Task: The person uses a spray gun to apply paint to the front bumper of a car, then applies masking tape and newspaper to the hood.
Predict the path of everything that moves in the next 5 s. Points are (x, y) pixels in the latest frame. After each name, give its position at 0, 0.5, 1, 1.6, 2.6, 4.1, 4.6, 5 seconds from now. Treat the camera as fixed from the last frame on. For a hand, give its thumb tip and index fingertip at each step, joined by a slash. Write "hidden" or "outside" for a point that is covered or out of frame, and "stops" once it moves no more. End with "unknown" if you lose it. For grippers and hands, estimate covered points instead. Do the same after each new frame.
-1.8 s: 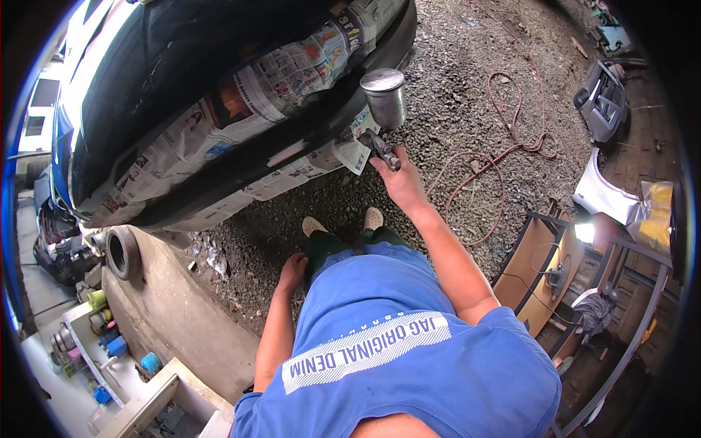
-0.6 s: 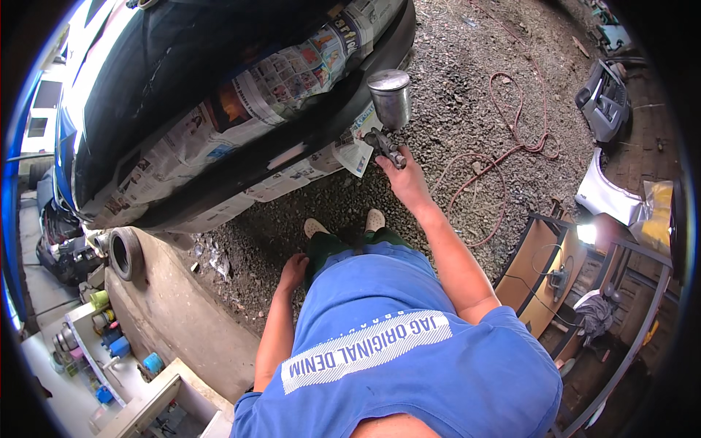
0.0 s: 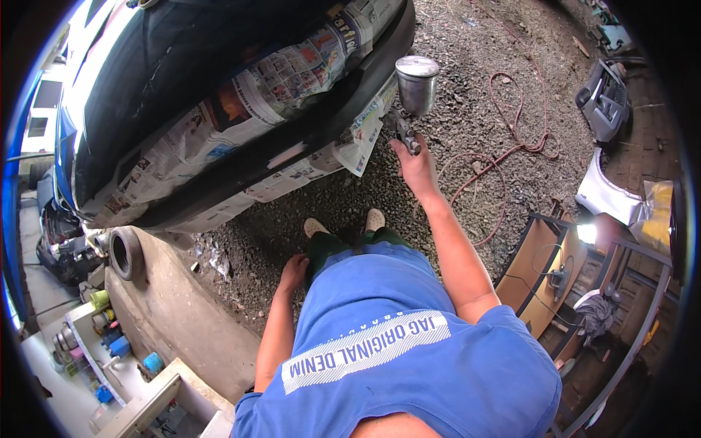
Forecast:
metal paint spray gun with cup: (414, 101) (413, 99) (414, 105) (412, 110) (327, 163) (296, 180) (342, 170) (316, 183)
left hand: (307, 260)/(304, 256) (307, 260)/(304, 256) (307, 261)/(305, 257) (309, 264)/(306, 260) (247, 290)/(248, 288) stops
right hand: (393, 141)/(402, 143) (395, 137)/(405, 135) (399, 144)/(410, 140) (397, 152)/(407, 150) (313, 203)/(329, 197) (282, 218)/(301, 213) (316, 205)/(328, 202) (297, 219)/(315, 212)

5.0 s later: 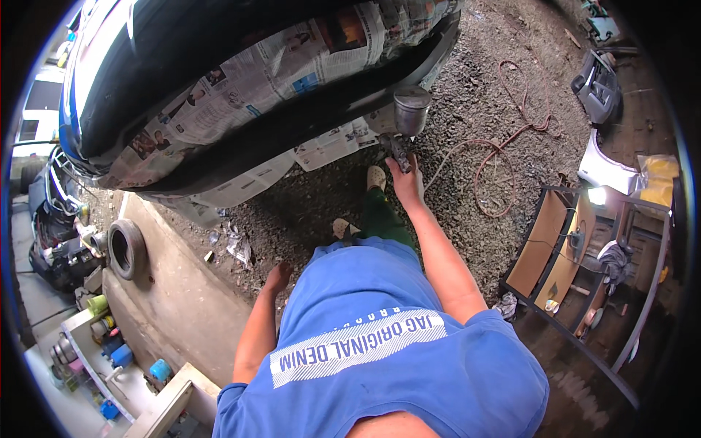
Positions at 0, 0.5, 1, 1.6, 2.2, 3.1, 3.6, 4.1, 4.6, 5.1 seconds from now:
metal paint spray gun with cup: (406, 125) (407, 120) (449, 94) (435, 83) (390, 96) (372, 107) (420, 95) (451, 92) (418, 100) (397, 109)
right hand: (387, 160)/(400, 156) (391, 157)/(402, 154) (425, 124)/(431, 125) (414, 114)/(425, 114) (375, 134)/(389, 130) (363, 149)/(374, 143) (402, 129)/(412, 133) (425, 121)/(432, 124) (399, 137)/(410, 139) (384, 149)/(393, 151)

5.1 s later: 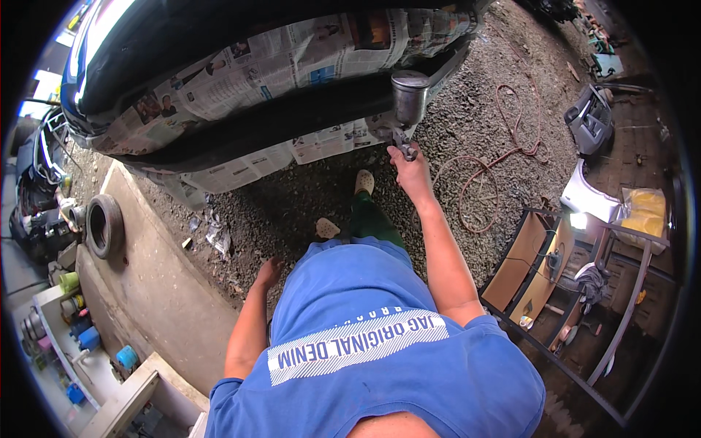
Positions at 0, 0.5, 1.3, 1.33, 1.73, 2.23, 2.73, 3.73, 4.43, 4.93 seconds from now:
metal paint spray gun with cup: (407, 113) (442, 110) (483, 140) (483, 148) (461, 251) (397, 340) (362, 362) (286, 271) (318, 151) (303, 144)
left hand: (283, 262)/(280, 260) (284, 260)/(281, 259) (278, 257)/(275, 256) (280, 255)/(277, 255) (286, 247)/(279, 248) (304, 271)/(300, 263) (251, 280)/(253, 275) (195, 271)/(195, 268) (206, 264)/(209, 262) (208, 262)/(211, 261)
right hand: (391, 149)/(398, 153) (419, 137)/(426, 140) (447, 157)/(451, 155) (446, 167)/(450, 163) (424, 263)/(428, 258) (364, 348)/(369, 344) (326, 366)/(334, 362) (255, 292)/(270, 282) (284, 179)/(300, 180) (279, 177)/(290, 181)

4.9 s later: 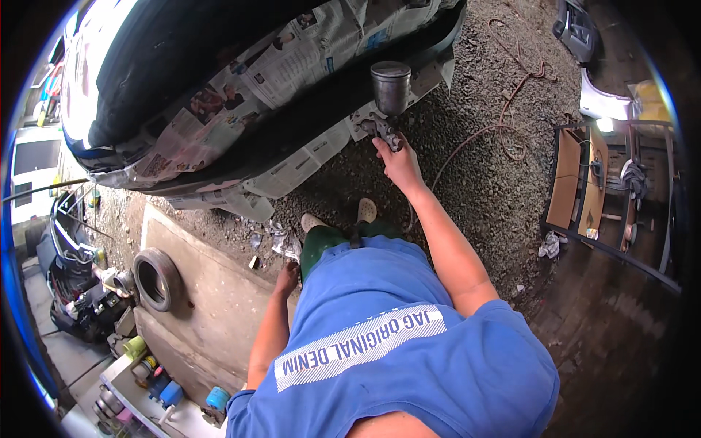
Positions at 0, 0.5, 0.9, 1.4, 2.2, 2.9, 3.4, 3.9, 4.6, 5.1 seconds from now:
metal paint spray gun with cup: (389, 103) (423, 89) (445, 83) (446, 79) (390, 100) (329, 138) (304, 154) (337, 143) (287, 158) (345, 224)
left hand: (298, 266)/(299, 265) (297, 268)/(298, 266) (297, 268)/(298, 266) (297, 269)/(298, 267) (299, 269)/(300, 267) (283, 273)/(283, 276) (272, 282)/(272, 282) (269, 279)/(270, 279) (265, 283)/(266, 282) (264, 288)/(263, 290)
right hand: (377, 139)/(383, 142) (405, 120)/(412, 123) (420, 109)/(427, 114) (422, 106)/(429, 105) (381, 137)/(390, 139) (323, 185)/(340, 179) (301, 200)/(318, 195) (319, 188)/(337, 186) (283, 207)/(300, 197) (319, 257)/(327, 244)

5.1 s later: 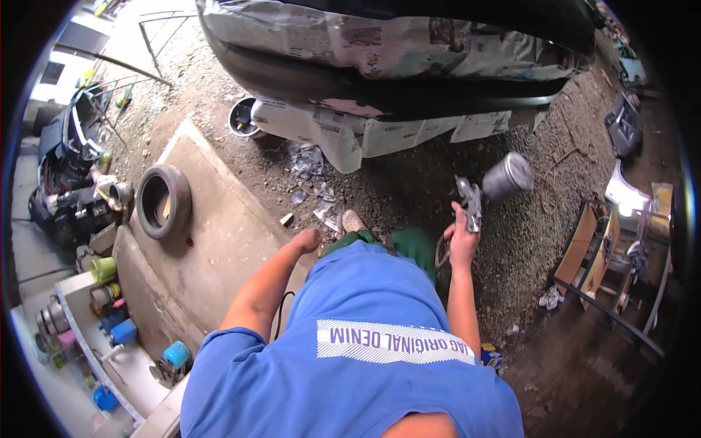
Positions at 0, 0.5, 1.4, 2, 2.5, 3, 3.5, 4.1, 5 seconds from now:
metal paint spray gun with cup: (493, 188) (483, 240) (403, 158) (389, 147) (406, 152) (379, 139) (340, 125) (342, 125) (340, 117)
left hand: (323, 241)/(317, 243) (334, 271)/(325, 273) (252, 238)/(250, 238) (231, 231)/(229, 231) (234, 234)/(234, 233) (231, 236)/(231, 235) (233, 242)/(234, 241) (243, 236)/(242, 234) (246, 238)/(246, 237)
right hand: (459, 210)/(459, 204) (452, 262)/(446, 258) (366, 180)/(374, 180) (356, 163)/(366, 166) (368, 165)/(377, 170) (348, 160)/(361, 159) (315, 154)/(328, 152) (314, 155)/(328, 155) (310, 151)/(322, 156)

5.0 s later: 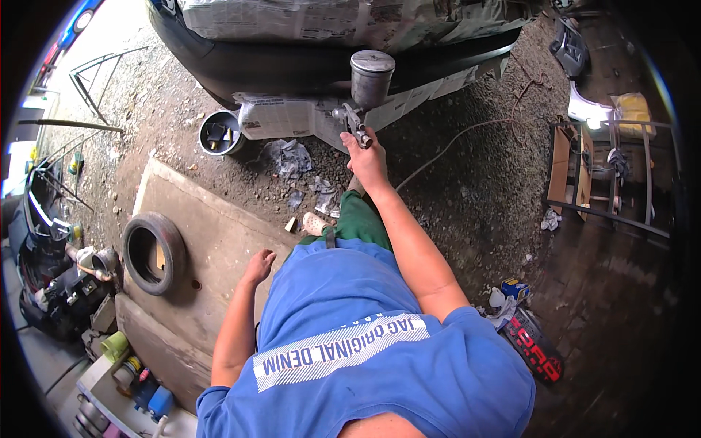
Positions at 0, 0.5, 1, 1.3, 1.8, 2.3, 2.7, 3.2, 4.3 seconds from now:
metal paint spray gun with cup: (367, 95) (397, 103) (396, 95) (389, 91) (425, 102) (430, 105) (447, 107) (437, 114) (426, 117)
left hand: (274, 254)/(271, 254) (277, 250)/(274, 250) (277, 250)/(275, 250) (277, 251)/(275, 251) (279, 249)/(277, 249) (278, 252)/(275, 252) (277, 251)/(274, 252) (275, 251)/(271, 251) (294, 267)/(292, 268)
right hand: (345, 135)/(353, 139) (370, 137)/(381, 139) (367, 132)/(378, 134) (365, 132)/(374, 137) (395, 132)/(401, 138) (402, 135)/(405, 139) (414, 133)/(419, 137) (410, 141)/(413, 141) (403, 146)/(409, 146)

